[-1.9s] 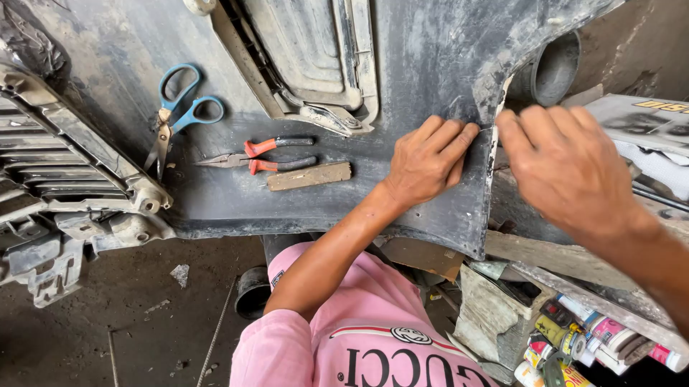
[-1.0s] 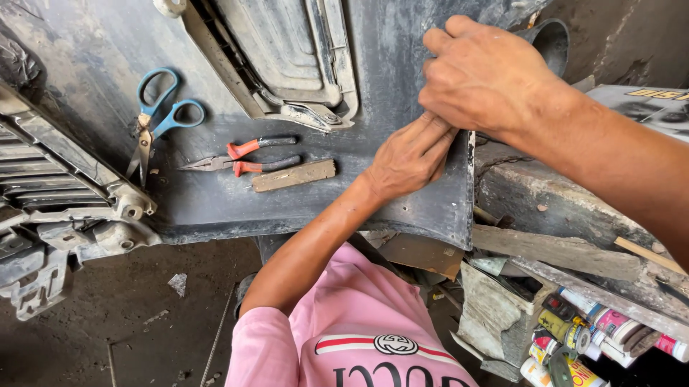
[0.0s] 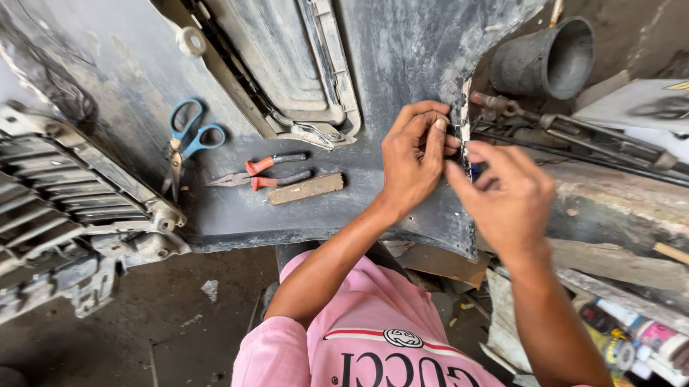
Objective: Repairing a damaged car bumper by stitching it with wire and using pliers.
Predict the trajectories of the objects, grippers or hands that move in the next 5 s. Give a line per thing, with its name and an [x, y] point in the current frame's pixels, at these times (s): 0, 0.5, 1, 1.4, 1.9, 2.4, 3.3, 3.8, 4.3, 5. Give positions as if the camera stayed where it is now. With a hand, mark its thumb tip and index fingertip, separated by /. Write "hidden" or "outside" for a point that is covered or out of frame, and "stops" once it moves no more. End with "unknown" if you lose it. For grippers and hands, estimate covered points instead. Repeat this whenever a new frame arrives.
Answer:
orange-handled needle-nose pliers: [253, 176] [253, 176] [253, 176] [253, 176] [253, 176] [253, 176] [290, 218] [389, 180] [388, 171] [395, 170]
short piece of thin wire: [452, 126] [462, 123] [462, 124] [462, 125] [462, 126] [465, 124] [470, 121] [471, 119] [455, 123] [451, 122]
left hand: [439, 120]/[449, 118] [446, 119]/[451, 121] [456, 129]/[472, 111] [467, 117]/[461, 113] [463, 118]/[456, 120] [456, 130]/[466, 108] [459, 121]/[458, 119] [459, 117]/[454, 116] [451, 116]/[444, 118] [444, 114]/[442, 115]
right hand: [454, 165]/[469, 146] [469, 151]/[477, 139] [443, 156]/[465, 133] [442, 146]/[459, 133] [442, 131]/[448, 122] [308, 185]/[312, 170] [301, 219]/[306, 222] [389, 183]/[371, 177] [388, 167]/[383, 157] [393, 160]/[395, 155]

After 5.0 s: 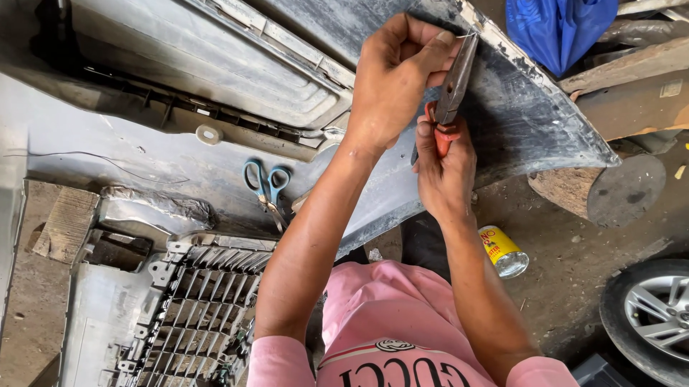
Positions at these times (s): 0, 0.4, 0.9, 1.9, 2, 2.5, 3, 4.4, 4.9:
orange-handled needle-nose pliers: [446, 112] [447, 112] [449, 111] [455, 95] [457, 89] [438, 104] [453, 98] [451, 102] [451, 112]
short piece of thin wire: [464, 37] [465, 38] [467, 37] hidden hidden [482, 66] hidden [471, 58] [482, 63]
left hand: [443, 42]/[445, 41] [440, 39]/[445, 41] [442, 37]/[448, 41] [479, 83]/[448, 91] [473, 79]/[446, 89] [474, 99]/[455, 106] [507, 132]/[449, 110] [523, 141]/[459, 112] [502, 119]/[461, 123]
right hand: [422, 126]/[425, 112] [423, 124]/[431, 111] [423, 123]/[435, 108] [398, 138]/[426, 110] [397, 153]/[419, 124] [433, 195]/[395, 179] [409, 163]/[417, 151] [424, 166]/[426, 156] [414, 197]/[427, 160]

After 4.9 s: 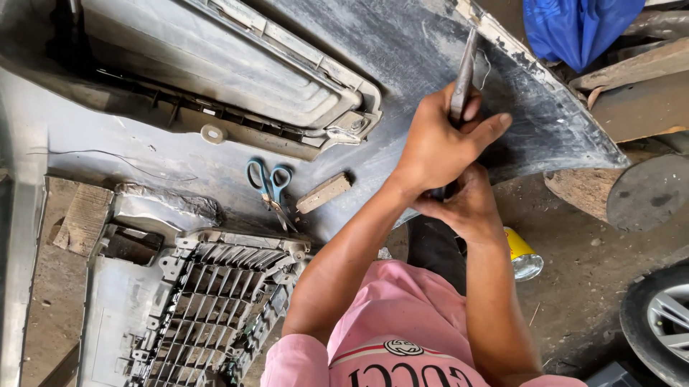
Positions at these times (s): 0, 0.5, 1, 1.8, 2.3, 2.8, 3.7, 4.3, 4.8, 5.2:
orange-handled needle-nose pliers: [456, 112] [458, 126] [460, 129] [463, 124] [459, 124] [467, 131] [470, 124] [477, 125] [473, 129] [481, 137]
short piece of thin wire: [486, 62] hidden hidden [482, 52] [479, 58] [498, 69] [477, 77] [467, 82] [473, 60] [479, 37]
left hand: [505, 121]/[462, 124] [497, 159]/[455, 135] [480, 164]/[455, 135] [526, 127]/[483, 138] [520, 97]/[482, 147] [506, 122]/[464, 147] [497, 116]/[483, 115] [502, 92]/[446, 65] [447, 56]/[441, 57] [450, 53]/[444, 59]
right hand: [415, 199]/[429, 161] [498, 182]/[419, 198] [497, 194]/[440, 227] [428, 193]/[448, 183] [422, 197]/[450, 202] [483, 243]/[421, 214] [439, 197]/[469, 178] [462, 222]/[452, 190] [443, 199]/[447, 159] [454, 170]/[455, 158]

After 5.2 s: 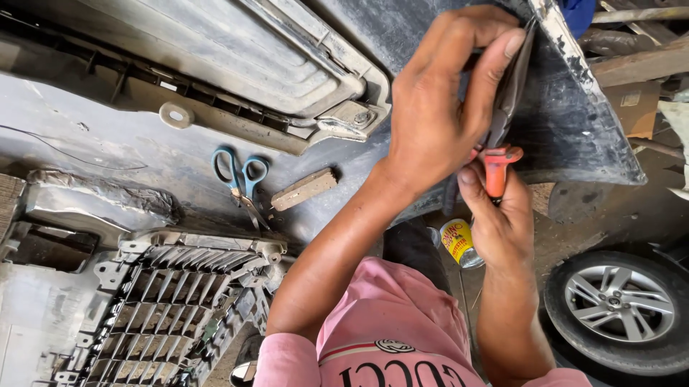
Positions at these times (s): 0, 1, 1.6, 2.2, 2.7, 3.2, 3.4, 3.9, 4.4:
orange-handled needle-nose pliers: [496, 138] [492, 121] [487, 127] [480, 126] [495, 68] [386, 180] [386, 179] [479, 55] [487, 67]
short piece of thin wire: [526, 25] [510, 38] [520, 28] [523, 61] [504, 66] [509, 57] [507, 54] hidden hidden
left hand: [512, 39]/[499, 46] [472, 21]/[487, 45] [489, 32]/[488, 51] [487, 31]/[492, 54] [453, 40]/[458, 43] [492, 34]/[499, 18] [492, 29]/[493, 7] [457, 37]/[444, 38] [458, 89]/[451, 82]
right hand: [466, 172]/[465, 158] [462, 157]/[481, 121] [444, 165]/[465, 135] [437, 170]/[455, 133] [422, 172]/[414, 142] [432, 166]/[418, 129] [436, 169]/[418, 133] [418, 160]/[400, 161] [398, 143]/[401, 138]

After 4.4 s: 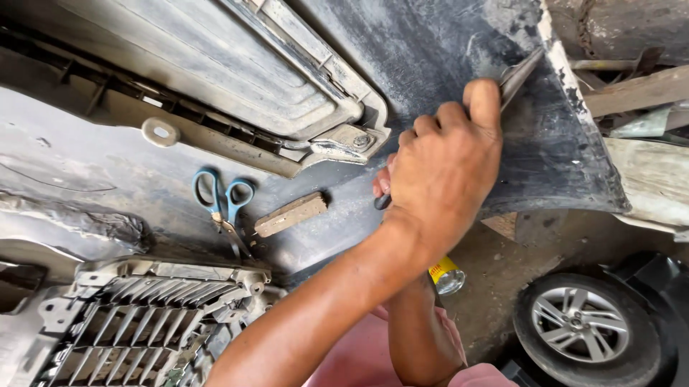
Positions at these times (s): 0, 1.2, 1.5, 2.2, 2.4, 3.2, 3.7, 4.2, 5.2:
orange-handled needle-nose pliers: [497, 97] [495, 152] [496, 151] [476, 188] [497, 186] [463, 165] [466, 161] [447, 151] [476, 161]
short piece of thin wire: hidden [535, 70] [533, 71] [527, 74] [534, 63] [532, 70] [531, 74] [521, 79] [530, 99]
left hand: [468, 117]/[463, 110] [540, 168]/[521, 157] [555, 158]/[526, 138] [527, 85]/[494, 47] [515, 78]/[505, 72] [500, 73]/[498, 69] [507, 80]/[508, 70] [504, 91]/[497, 80] [533, 133]/[492, 134]
right hand: [404, 170]/[404, 165] [470, 237]/[459, 236] [457, 237]/[424, 204] [471, 231]/[455, 182] [487, 237]/[457, 179] [443, 219]/[428, 167] [449, 205]/[436, 149] [408, 195]/[407, 152] [433, 224]/[426, 221]

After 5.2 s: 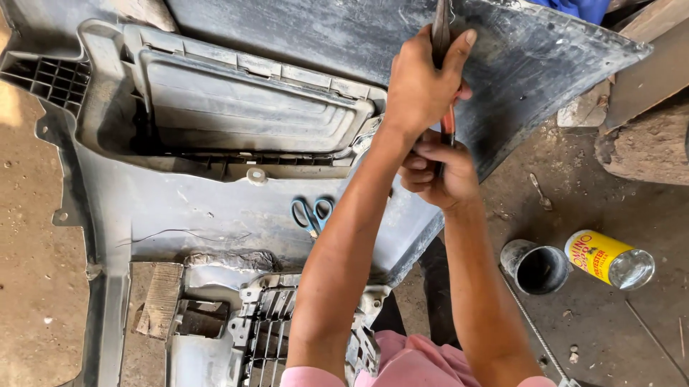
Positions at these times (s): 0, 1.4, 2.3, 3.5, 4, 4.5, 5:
orange-handled needle-nose pliers: [445, 81] [441, 74] [448, 71] [468, 158] [510, 167] [616, 178] outside
left hand: [473, 34]/[454, 56] [476, 67]/[464, 34] [474, 73]/[469, 53] [447, 13]/[428, 15] [435, 0]/[431, 13] outside/[436, 2] [422, 5]/[427, 14]
right hand: [437, 146]/[432, 147] [422, 139]/[423, 126] [428, 156]/[436, 152] [463, 207]/[456, 169] [504, 215]/[493, 187] [621, 226]/[603, 194] outside/[678, 175]

